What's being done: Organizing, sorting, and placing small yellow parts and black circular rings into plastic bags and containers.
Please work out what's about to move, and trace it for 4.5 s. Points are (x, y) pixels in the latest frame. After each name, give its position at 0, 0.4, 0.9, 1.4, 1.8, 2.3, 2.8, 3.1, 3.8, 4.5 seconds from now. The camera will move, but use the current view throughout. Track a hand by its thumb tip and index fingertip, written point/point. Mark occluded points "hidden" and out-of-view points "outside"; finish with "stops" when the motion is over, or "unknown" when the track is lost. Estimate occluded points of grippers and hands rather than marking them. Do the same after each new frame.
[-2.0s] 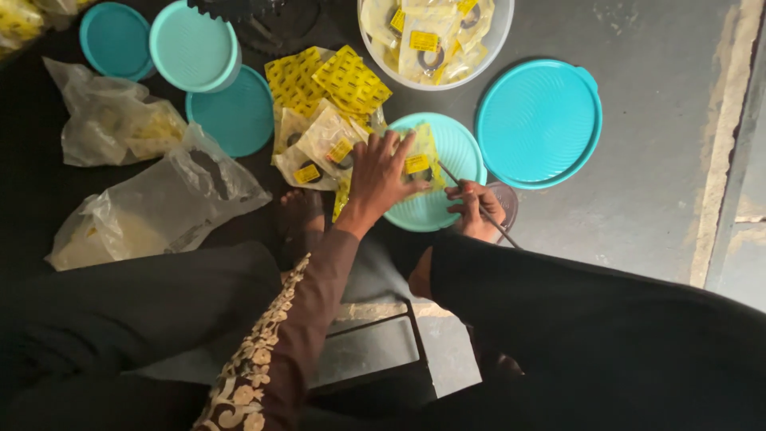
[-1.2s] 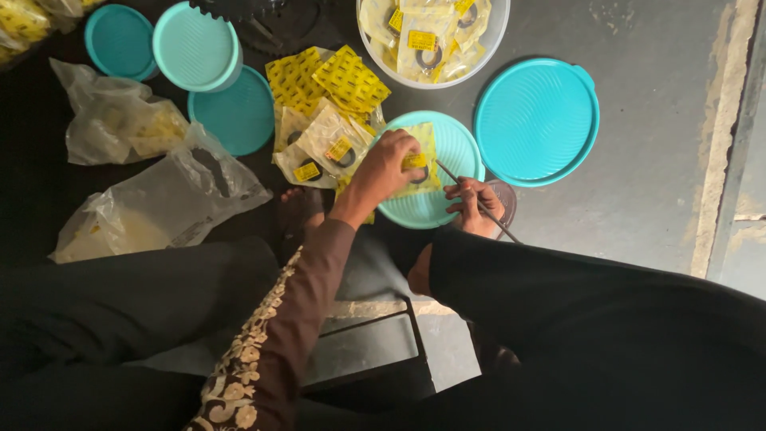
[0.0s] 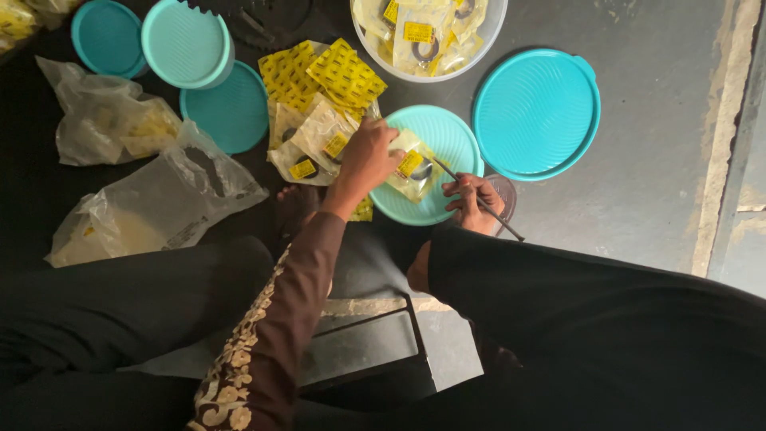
thin black metal rod tool: (478, 199) (488, 205) (495, 213) (501, 221) (483, 200) (483, 200) (484, 200) (482, 200) (468, 198) (465, 191)
yellow-labelled packet with black ring: (410, 165) (439, 146) (473, 247) (445, 233) hidden hidden hidden hidden hidden hidden
yellow-labelled packet with black ring: (328, 136) (328, 136) (328, 136) (328, 136) (328, 136) (330, 127) (407, 122) (411, 125) (417, 147) (416, 149)
left hand: (402, 151)/(395, 133) (432, 129)/(430, 108) (473, 221)/(471, 186) (447, 204)/(464, 168) (320, 67)/(305, 61) (331, 118)/(320, 107) (400, 124)/(391, 95) (416, 159)/(416, 121) (415, 171)/(422, 121) (416, 176)/(433, 125)
right hand: (466, 178)/(458, 177) (477, 182)/(467, 182) (474, 188)/(466, 187) (471, 185)/(463, 184) (472, 181)/(463, 181) (473, 178)/(463, 179) (474, 178)/(464, 178) (473, 178)/(464, 177) (452, 180)/(449, 175) (449, 173)/(443, 175)

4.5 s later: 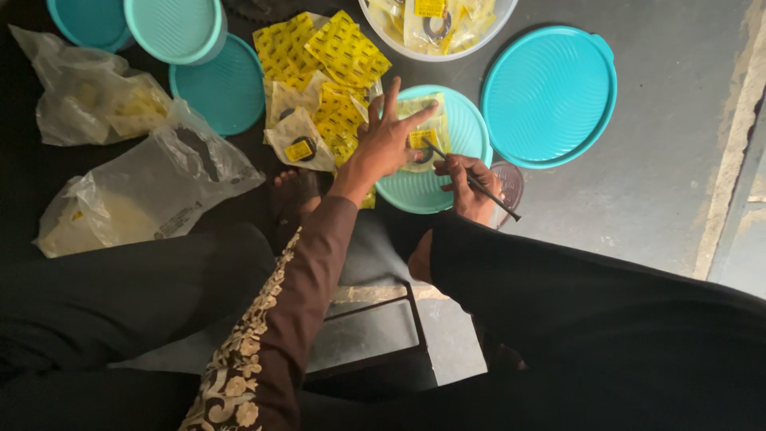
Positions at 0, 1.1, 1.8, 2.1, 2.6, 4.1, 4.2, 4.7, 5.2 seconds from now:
thin black metal rod tool: (470, 178) (471, 182) (469, 179) (471, 182) (473, 180) (469, 181) (470, 184) (524, 195) (486, 151)
right hand: (454, 159)/(447, 160) (453, 161)/(446, 166) (450, 159)/(443, 162) (452, 157)/(442, 163) (456, 161)/(446, 162) (453, 162)/(445, 162) (452, 162)/(445, 162) (501, 175)/(502, 169) (469, 136)/(461, 137)

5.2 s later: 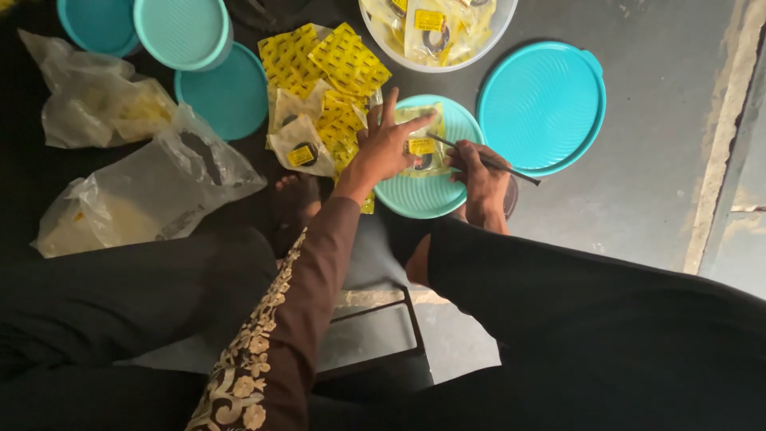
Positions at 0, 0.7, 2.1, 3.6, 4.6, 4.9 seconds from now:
thin black metal rod tool: (483, 159) (483, 195) (501, 181) (476, 208) (512, 228) (525, 236)
yellow-labelled packet with black ring: (420, 140) (422, 143) (424, 142) outside stops
left hand: (418, 169)/(437, 116) (419, 169)/(438, 116) (421, 167)/(438, 113) (347, 142)/(334, 115) (461, 162)/(472, 119) (459, 163)/(489, 138)
right hand: (467, 144)/(459, 146) (468, 194)/(468, 179) (474, 168)/(467, 167) (485, 214)/(478, 212) (508, 212)/(504, 207) (511, 216)/(508, 215)

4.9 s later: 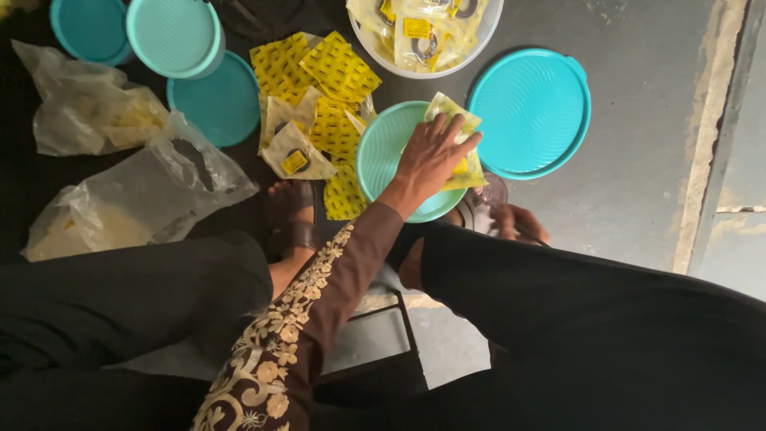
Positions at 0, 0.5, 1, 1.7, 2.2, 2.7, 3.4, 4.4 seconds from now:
thin black metal rod tool: (515, 230) (499, 224) (493, 205) (476, 209) (472, 206) stops
yellow-labelled packet with black ring: (460, 168) (415, 174) (430, 183) (439, 158) stops
yellow-labelled packet with black ring: (450, 117) (396, 133) (382, 129) stops
left hand: (450, 160)/(478, 134) (404, 146)/(391, 136) (426, 164)/(441, 160) (430, 176)/(441, 148) (436, 174)/(441, 151) stops
right hand: (501, 211)/(498, 210) (484, 198)/(483, 200) (490, 198)/(486, 197) (471, 205)/(467, 200) (464, 195)/(458, 190) (460, 189)/(458, 187) stops

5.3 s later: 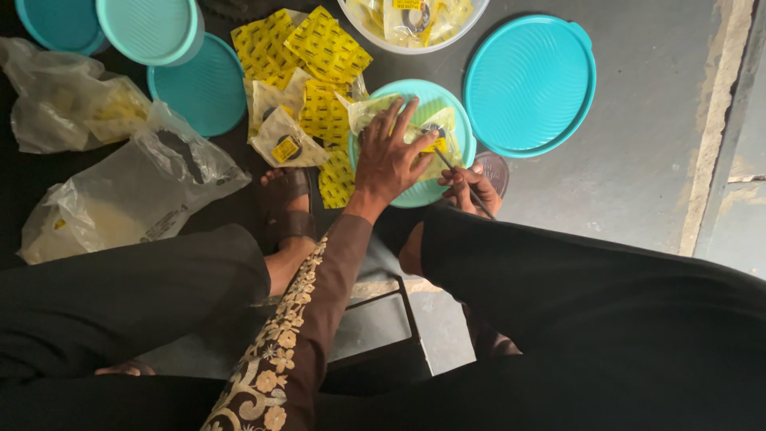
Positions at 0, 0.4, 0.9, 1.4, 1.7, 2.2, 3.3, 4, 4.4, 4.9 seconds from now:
thin black metal rod tool: (468, 187) (469, 190) (486, 181) (483, 188) (479, 186) (477, 187) (482, 181) (474, 187) (474, 189) (467, 188)

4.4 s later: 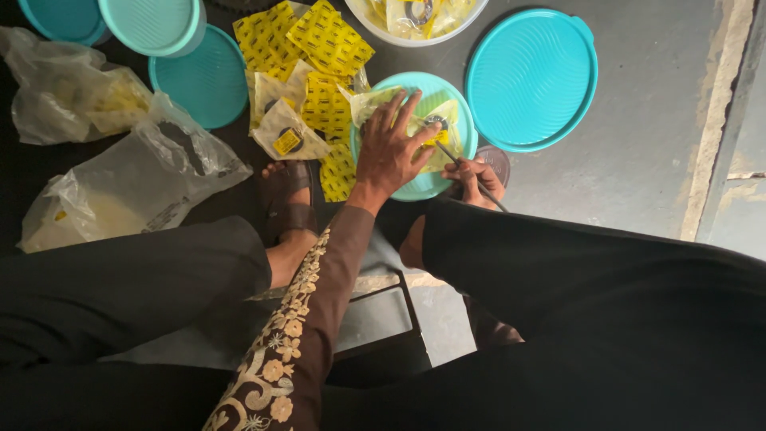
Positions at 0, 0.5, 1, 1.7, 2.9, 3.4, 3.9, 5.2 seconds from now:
thin black metal rod tool: (476, 183) (470, 182) (471, 183) (469, 181) (483, 183) (484, 176) (453, 178) (452, 182)
yellow-labelled packet with black ring: (370, 109) (370, 109) (370, 109) (370, 109) (370, 109) (404, 136) (394, 133) (389, 134)
left hand: (432, 151)/(438, 127) (432, 150)/(438, 127) (433, 151)/(438, 127) (432, 151)/(438, 125) (399, 82)/(385, 44) (396, 117)/(381, 101) (407, 157)/(398, 121) (412, 159)/(400, 124)
right hand: (465, 165)/(462, 163) (458, 163)/(454, 164) (462, 165)/(460, 162) (459, 164)/(457, 159) (491, 178)/(484, 173) (492, 172)/(482, 170) (435, 161)/(430, 160) (426, 164)/(424, 163)

